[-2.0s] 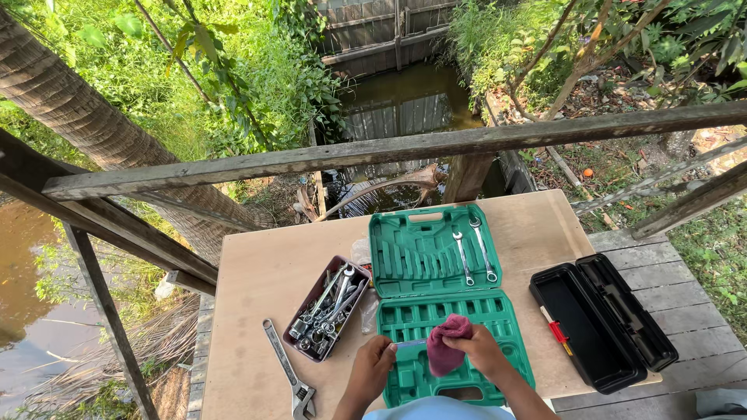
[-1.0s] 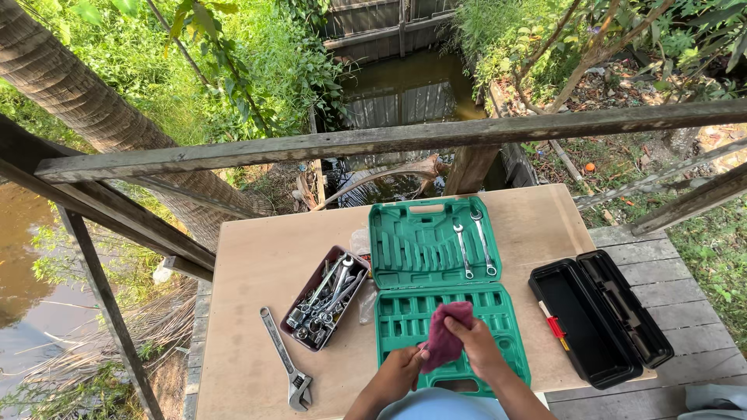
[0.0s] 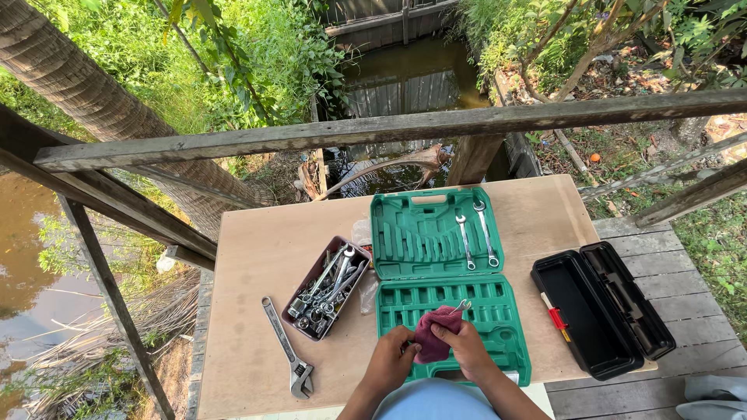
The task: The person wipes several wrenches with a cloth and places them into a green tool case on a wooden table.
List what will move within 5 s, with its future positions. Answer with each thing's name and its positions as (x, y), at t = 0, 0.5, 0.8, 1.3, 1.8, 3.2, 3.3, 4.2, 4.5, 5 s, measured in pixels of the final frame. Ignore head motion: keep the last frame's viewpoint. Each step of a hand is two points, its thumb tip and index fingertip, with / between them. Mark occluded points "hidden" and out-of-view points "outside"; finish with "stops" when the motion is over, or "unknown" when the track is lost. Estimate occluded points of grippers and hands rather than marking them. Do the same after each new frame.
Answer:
maroon cloth: (435, 333) (437, 334) (435, 334) (435, 340) (456, 320) (438, 354) (437, 353) (441, 356) (442, 356) (448, 363)
small combination wrench: (441, 323) (441, 322) (442, 322) (436, 324) (430, 331) (411, 306) (411, 306) (423, 296) (422, 297) (425, 304)
left hand: (418, 346)/(416, 341) (425, 353)/(419, 347) (422, 354)/(409, 353) (420, 355)/(423, 357) (418, 341)/(420, 348) (416, 338)/(416, 341) (416, 338)/(416, 341) (421, 331)/(423, 331) (420, 330)/(422, 331) (423, 336)/(426, 338)
right hand: (434, 327)/(429, 321) (438, 322)/(432, 318) (437, 324)/(431, 319) (434, 332)/(429, 326) (470, 304)/(464, 299) (446, 319)/(425, 331) (447, 319)/(426, 336) (432, 330)/(425, 327) (431, 327)/(424, 327) (429, 331)/(429, 336)

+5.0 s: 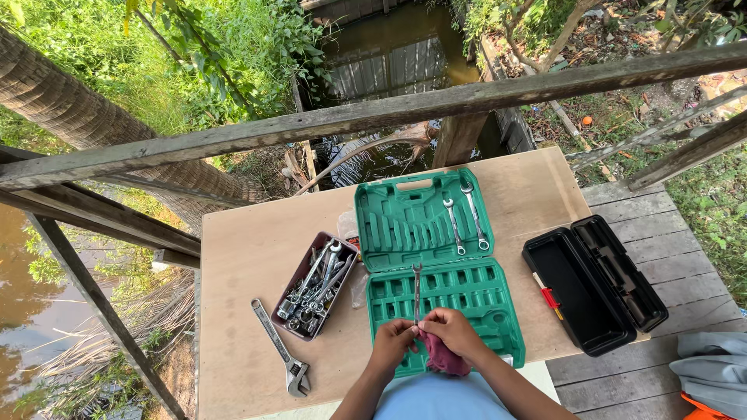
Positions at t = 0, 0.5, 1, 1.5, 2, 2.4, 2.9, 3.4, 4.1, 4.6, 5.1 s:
maroon cloth: (444, 354) (450, 329) (450, 286) (449, 283) (451, 287) (451, 287) (452, 285) (456, 259) (476, 230) (474, 244) (470, 272)
small combination wrench: (417, 296) (428, 275) (441, 235) (437, 225) (436, 227) (436, 227) (435, 224) (437, 221) (437, 217) (437, 224) (441, 236)
left hand: (417, 329)/(420, 330) (431, 303)/(433, 306) (440, 258)/(443, 253) (429, 244)/(437, 228) (432, 245)/(436, 229) (435, 244)/(437, 231) (435, 248)/(436, 229) (426, 274)/(418, 250) (429, 286)/(416, 255) (429, 290)/(417, 256) (416, 317)/(406, 285)
right hand: (423, 323)/(423, 328) (436, 300)/(433, 299) (445, 252)/(441, 251) (444, 245)/(445, 245) (446, 244)/(444, 247) (443, 245)/(444, 249) (443, 240)/(446, 247) (445, 226)/(452, 222) (433, 215)/(435, 212) (439, 244)/(442, 240) (456, 257)/(449, 248)

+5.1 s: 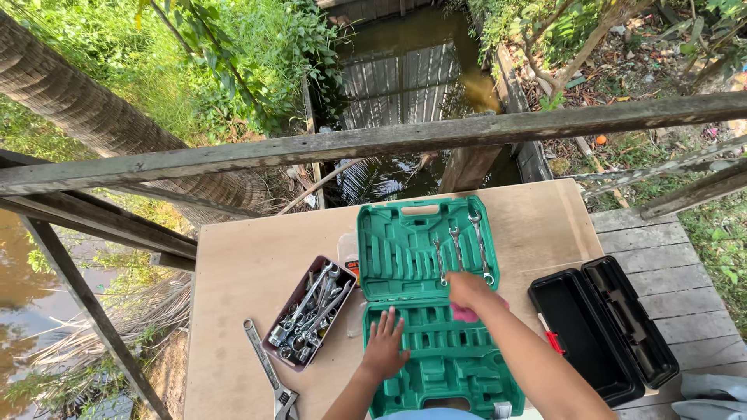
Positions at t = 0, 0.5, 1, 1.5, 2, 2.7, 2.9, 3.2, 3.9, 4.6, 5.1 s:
maroon cloth: (469, 312) (485, 315) (486, 315) (475, 329) (402, 387) (411, 380) (418, 384) (417, 389) (423, 366) (391, 357) (389, 349)
left hand: (409, 355)/(401, 319) (394, 396)/(381, 358) (388, 405)/(373, 367) (380, 399)/(369, 366) (400, 400)/(396, 369) (319, 343)/(316, 333) (306, 341)/(303, 328) (309, 336)/(309, 329) (314, 330)/(313, 337) (379, 355)/(386, 363) (388, 366)/(392, 373)
right hand: (456, 294)/(450, 283) (448, 310)/(444, 284) (449, 307)/(445, 290) (437, 314)/(443, 295) (395, 370)/(392, 345) (408, 368)/(404, 356) (415, 372)/(412, 359) (415, 376)/(411, 364) (428, 368)/(423, 345) (394, 364)/(392, 340) (401, 359)/(395, 347)

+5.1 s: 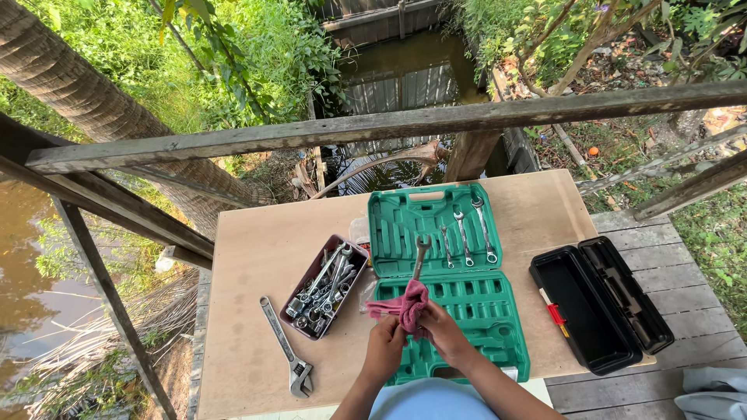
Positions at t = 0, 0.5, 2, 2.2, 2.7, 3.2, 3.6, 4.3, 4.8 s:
maroon cloth: (405, 307) (403, 322) (435, 281) (440, 285) (402, 319) (399, 327) (407, 316) (429, 291) (398, 326)
large combination wrench: (414, 280) (423, 297) (419, 317) (416, 320) (419, 296) (421, 301) (425, 306) (429, 320) (409, 302)
left hand: (404, 323)/(408, 330) (408, 344)/(409, 348) (401, 351)/(398, 361) (391, 345)/(389, 357) (413, 344)/(411, 349) (404, 346)/(411, 356) (407, 348)/(409, 358) (416, 353)/(421, 365) (410, 350)/(417, 357)
right hand: (416, 315)/(411, 306) (411, 327)/(404, 321) (443, 282)/(437, 277) (452, 286)/(446, 278) (420, 324)/(413, 316) (415, 338)/(408, 334) (421, 321)/(414, 315) (438, 297)/(434, 289) (405, 333)/(401, 319)

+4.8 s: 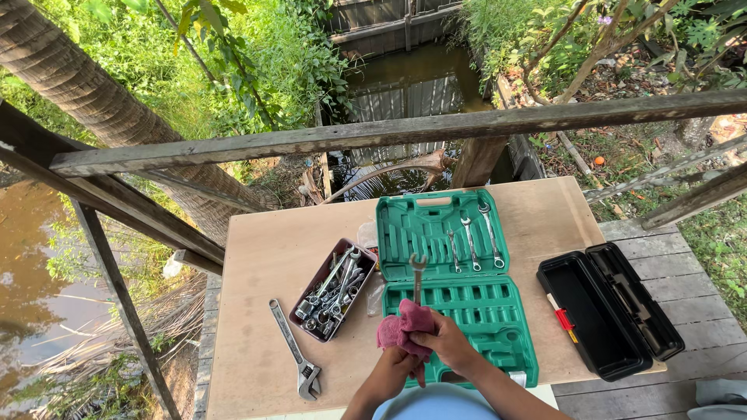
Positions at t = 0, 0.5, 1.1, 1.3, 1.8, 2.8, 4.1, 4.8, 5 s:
maroon cloth: (406, 329) (455, 293) (471, 294) (479, 276) (417, 353) (423, 314) (448, 294) (455, 325) (447, 343)
large combination wrench: (417, 306) (426, 333) (421, 313) (415, 319) (411, 331) (444, 295) (424, 322) (418, 336) (413, 333)
left hand: (418, 354)/(424, 361) (405, 373)/(400, 387) (384, 326)/(376, 340) (387, 323)/(373, 333) (401, 317)/(392, 324) (422, 345)/(410, 354) (395, 342)/(393, 342) (379, 333)/(379, 334) (377, 311)/(381, 319)
right hand: (414, 336)/(409, 323) (465, 297)/(460, 289) (479, 306)/(476, 296) (490, 294)/(486, 279) (430, 365)/(416, 338) (434, 320)/(433, 306) (456, 303)/(457, 288) (461, 336)/(463, 323) (455, 352)/(451, 334)

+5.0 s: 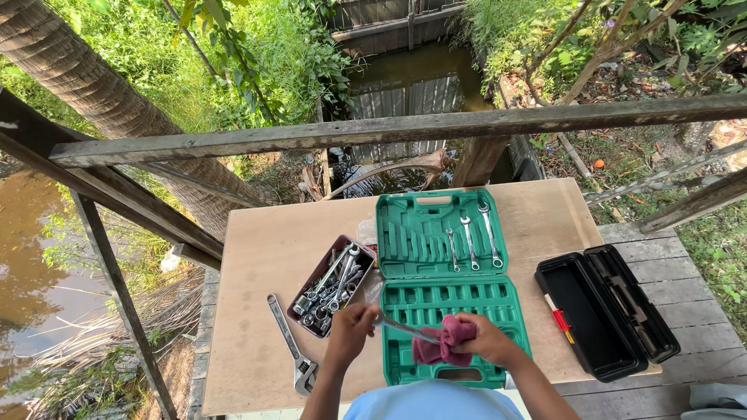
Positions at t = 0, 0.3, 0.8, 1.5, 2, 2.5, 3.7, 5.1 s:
maroon cloth: (445, 342) (432, 352) (433, 352) (442, 343) (447, 361) (442, 329) (439, 338) (417, 337)
large combination wrench: (411, 331) (406, 324) (407, 306) (405, 302) (410, 300) (411, 298) (441, 293) (410, 299)
left hand: (375, 309)/(379, 316) (367, 303)/(395, 294) (424, 325)/(429, 322) (416, 313)/(420, 310) (421, 314)/(424, 310) (425, 312)/(430, 312) (441, 339)/(419, 310) (420, 335)/(411, 318)
right hand: (453, 351)/(449, 332) (447, 352)/(435, 335) (447, 346)/(428, 320) (454, 352)/(445, 331) (433, 360)/(440, 340) (449, 333)/(450, 318) (441, 333)/(447, 317) (419, 329)/(418, 322)

